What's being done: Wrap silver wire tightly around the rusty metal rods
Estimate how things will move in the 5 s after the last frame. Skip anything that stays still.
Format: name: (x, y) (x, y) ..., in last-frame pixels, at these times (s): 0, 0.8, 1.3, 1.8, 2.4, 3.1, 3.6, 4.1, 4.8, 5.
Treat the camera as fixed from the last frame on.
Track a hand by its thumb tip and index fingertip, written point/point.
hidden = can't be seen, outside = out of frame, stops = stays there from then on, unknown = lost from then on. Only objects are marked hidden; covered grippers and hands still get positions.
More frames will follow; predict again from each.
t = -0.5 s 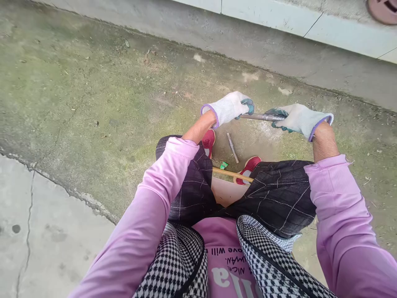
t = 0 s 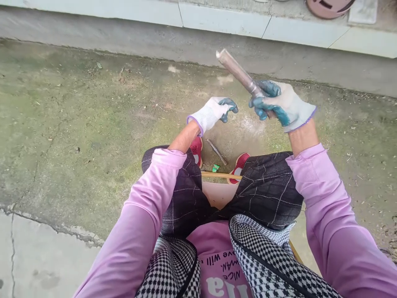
thick rusty rod wrapped with silver wire: (244, 79) (242, 111) (239, 91) (241, 76) (227, 87) (213, 102) (219, 121) (205, 109) (206, 100) (205, 115)
left hand: (231, 106)/(235, 108) (230, 114)/(232, 115) (230, 111)/(230, 110) (224, 95)/(228, 92) (218, 100)/(214, 98) (209, 120)/(207, 113) (204, 131)/(207, 127) (196, 121)/(198, 124) (200, 116)/(202, 116) (191, 120)/(193, 121)
right hand: (247, 105)/(249, 92) (253, 120)/(247, 114) (245, 112)/(241, 100) (242, 95)/(241, 82) (248, 94)/(252, 70) (216, 127)/(222, 128) (228, 111)/(230, 113) unknown

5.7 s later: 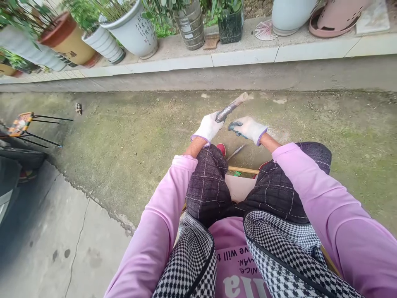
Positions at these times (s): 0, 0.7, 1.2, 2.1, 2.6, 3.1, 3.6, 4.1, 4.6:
thick rusty rod wrapped with silver wire: (228, 110) (241, 135) (238, 129) (231, 119) (236, 137) (233, 118) (236, 137) (228, 114) (236, 136)
left hand: (221, 121)/(223, 118) (224, 135)/(229, 134) unknown
right hand: (231, 128)/(229, 132) (241, 124)/(239, 128) (230, 136)/(230, 141) (230, 136)/(228, 140) (240, 127)/(238, 131) (231, 134)/(230, 137) (239, 125)/(237, 129) (231, 136)/(231, 142) (239, 125)/(236, 129)

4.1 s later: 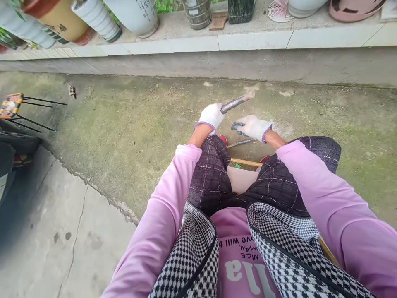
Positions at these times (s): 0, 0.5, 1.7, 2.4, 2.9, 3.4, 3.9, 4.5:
thick rusty rod wrapped with silver wire: (233, 104) (240, 128) (240, 130) (232, 121) (240, 117) (234, 123) (241, 120) (242, 115)
left hand: (221, 113)/(222, 112) (223, 131)/(228, 128) (223, 130)/(227, 128) (221, 126)/(222, 121) (226, 120)/(227, 119) (228, 130)/(225, 123) (228, 122)/(231, 122) (228, 115)/(233, 113)
right hand: (234, 128)/(234, 134) (243, 116)/(240, 120) (243, 118)/(240, 120) (236, 126)/(234, 128) (236, 120)/(238, 120) (236, 125)/(236, 126) (247, 114)/(242, 115) (244, 124)/(247, 122)

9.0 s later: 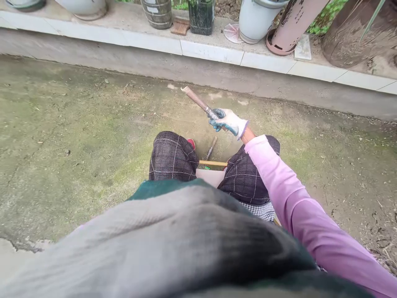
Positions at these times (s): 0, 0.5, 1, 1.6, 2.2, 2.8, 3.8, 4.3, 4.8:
thick rusty rod wrapped with silver wire: (203, 107) (201, 107) (198, 108) (205, 103) (208, 137) (214, 113) (210, 107) (211, 103) (208, 119)
right hand: (206, 126)/(211, 114) (206, 128)/(209, 119) (209, 123)/(206, 117) (211, 120)/(210, 115) (220, 144)/(218, 140) (225, 119)/(223, 117) (213, 126)/(214, 119) (211, 120)/(215, 114) (217, 124)/(214, 122)

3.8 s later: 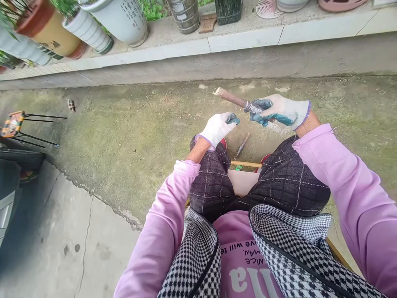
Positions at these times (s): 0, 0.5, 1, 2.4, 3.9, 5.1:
thick rusty rod wrapped with silver wire: (242, 103) (243, 98) (239, 115) (244, 127) (249, 108) (247, 105)
left hand: (233, 123)/(234, 125) (232, 118)/(234, 116) (234, 125)/(236, 125) (231, 124)/(234, 124) (233, 127)/(237, 127) (235, 131)/(240, 132)
right hand: (246, 123)/(247, 115) (243, 117)/(247, 110) (250, 120)/(246, 117) (251, 136)/(251, 132) (258, 116)/(256, 114) (257, 116)/(255, 113)

